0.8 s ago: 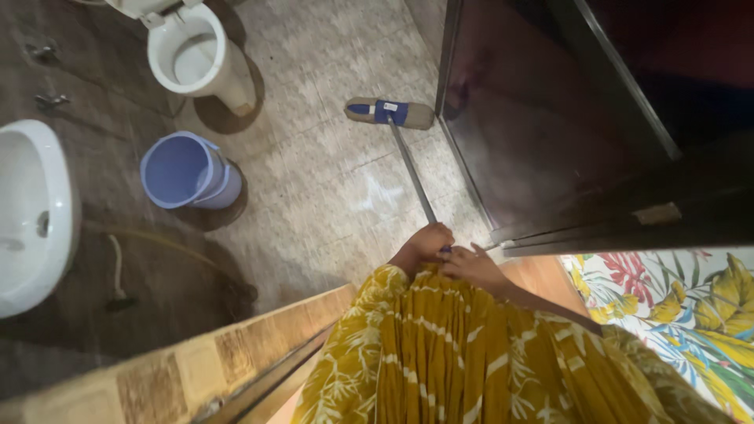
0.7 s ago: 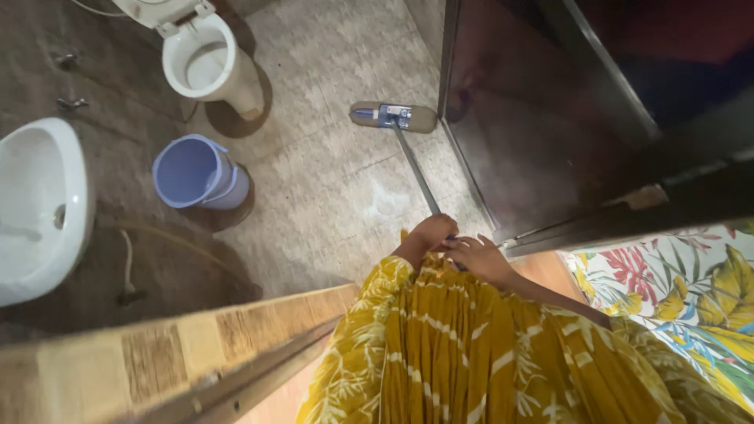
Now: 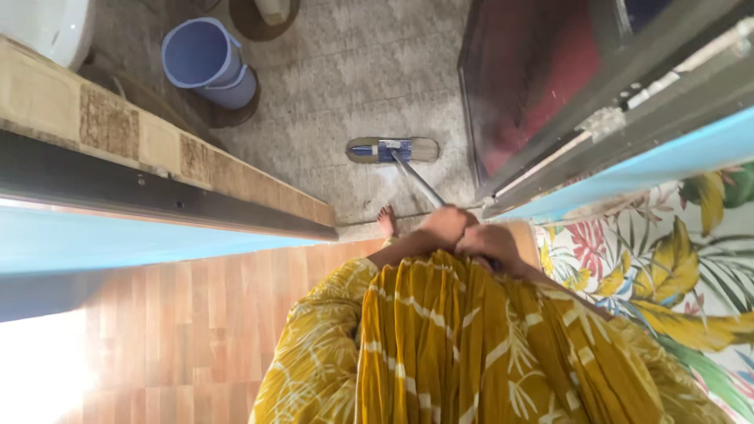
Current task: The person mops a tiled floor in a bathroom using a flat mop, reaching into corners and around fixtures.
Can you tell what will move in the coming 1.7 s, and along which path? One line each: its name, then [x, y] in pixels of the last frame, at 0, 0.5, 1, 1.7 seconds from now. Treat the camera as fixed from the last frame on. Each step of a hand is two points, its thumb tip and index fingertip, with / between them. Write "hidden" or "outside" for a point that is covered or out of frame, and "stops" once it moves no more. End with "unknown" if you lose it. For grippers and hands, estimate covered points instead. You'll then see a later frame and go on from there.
flat mop with blue and grey head: [408, 168] [350, 68] [336, 8] [402, 129]
left hand: [471, 238]/[472, 231] [421, 180]/[423, 173] [383, 135]/[386, 130] [474, 180]/[469, 176]
right hand: [475, 249]/[470, 244] [407, 184]/[409, 179] [381, 153]/[380, 147] [484, 188]/[481, 189]

